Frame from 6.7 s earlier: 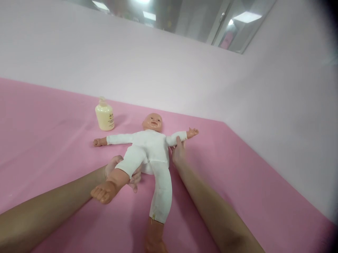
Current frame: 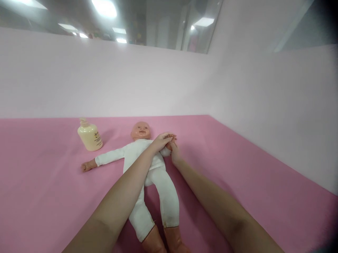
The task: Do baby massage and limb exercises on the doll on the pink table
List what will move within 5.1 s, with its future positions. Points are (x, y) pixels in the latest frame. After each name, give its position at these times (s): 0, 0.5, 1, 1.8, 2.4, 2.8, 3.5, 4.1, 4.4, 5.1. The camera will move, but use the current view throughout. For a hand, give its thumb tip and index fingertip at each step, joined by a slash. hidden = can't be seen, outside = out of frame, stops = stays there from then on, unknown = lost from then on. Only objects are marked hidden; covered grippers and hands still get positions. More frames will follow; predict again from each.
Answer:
left hand: (175, 137)/(175, 136) (175, 138)/(177, 138) (178, 147)/(175, 141) (177, 143)/(175, 141) (178, 145)/(176, 140) (174, 135)/(174, 138) (174, 135)/(173, 133) (171, 135)/(173, 132) (170, 133)/(173, 132) (172, 135)/(172, 134)

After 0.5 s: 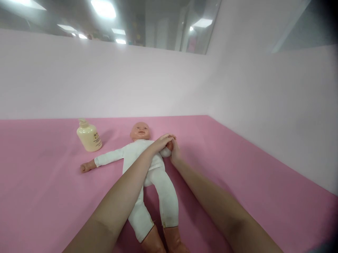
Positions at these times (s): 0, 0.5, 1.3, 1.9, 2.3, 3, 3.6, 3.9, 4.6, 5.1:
left hand: (174, 138)/(176, 138) (178, 147)/(174, 141) (176, 143)/(175, 142) (177, 145)/(175, 140) (174, 136)/(174, 138) (173, 135)/(172, 133) (170, 135)/(172, 132) (169, 133)/(172, 133) (171, 135)/(171, 134) (170, 135)/(170, 135)

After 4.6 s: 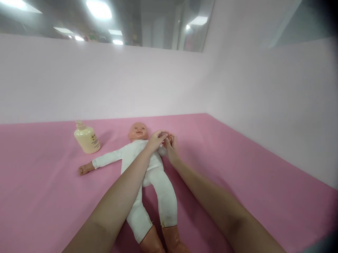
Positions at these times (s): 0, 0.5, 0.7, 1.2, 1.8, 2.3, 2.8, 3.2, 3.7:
left hand: (169, 134)/(169, 133) (167, 134)/(168, 134) (168, 134)/(168, 137) (173, 139)/(171, 140) (171, 135)/(171, 139) (173, 141)/(171, 141) (173, 136)/(171, 141) (175, 141)/(171, 139) (174, 138)/(175, 141)
right hand: (166, 137)/(167, 134) (165, 137)/(166, 136) (166, 137)/(167, 138) (161, 142)/(166, 136) (164, 141)/(166, 137) (162, 142)/(164, 139) (163, 139)/(164, 139) (173, 136)/(167, 137) (168, 138)/(172, 130)

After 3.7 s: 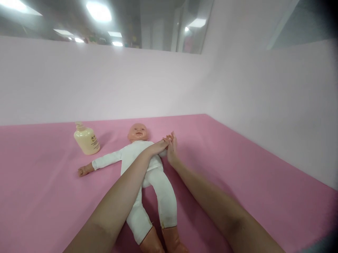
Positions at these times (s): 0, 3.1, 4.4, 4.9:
left hand: (173, 139)/(174, 142) (166, 131)/(170, 141) (174, 158)/(176, 146) (174, 150)/(173, 146)
right hand: (168, 140)/(171, 131) (163, 141)/(165, 133) (167, 139)/(165, 141) (172, 137)/(164, 138)

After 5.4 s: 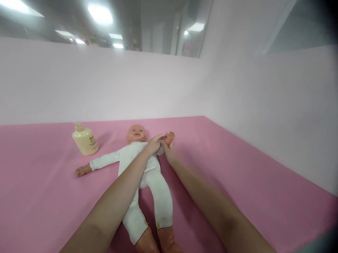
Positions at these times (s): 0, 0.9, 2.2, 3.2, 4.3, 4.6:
right hand: (162, 140)/(169, 132) (170, 142)/(181, 138) (117, 152)/(116, 133) (115, 164)/(112, 158) stops

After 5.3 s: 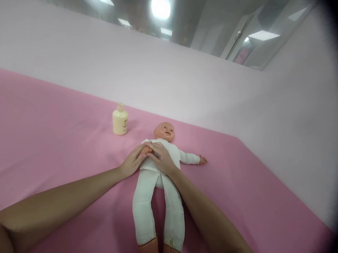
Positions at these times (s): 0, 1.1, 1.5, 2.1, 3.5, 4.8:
left hand: (147, 152)/(152, 144) (145, 153)/(152, 143) (151, 157)/(151, 141) (144, 150)/(153, 143) (153, 159)/(152, 160) (153, 167)/(162, 164)

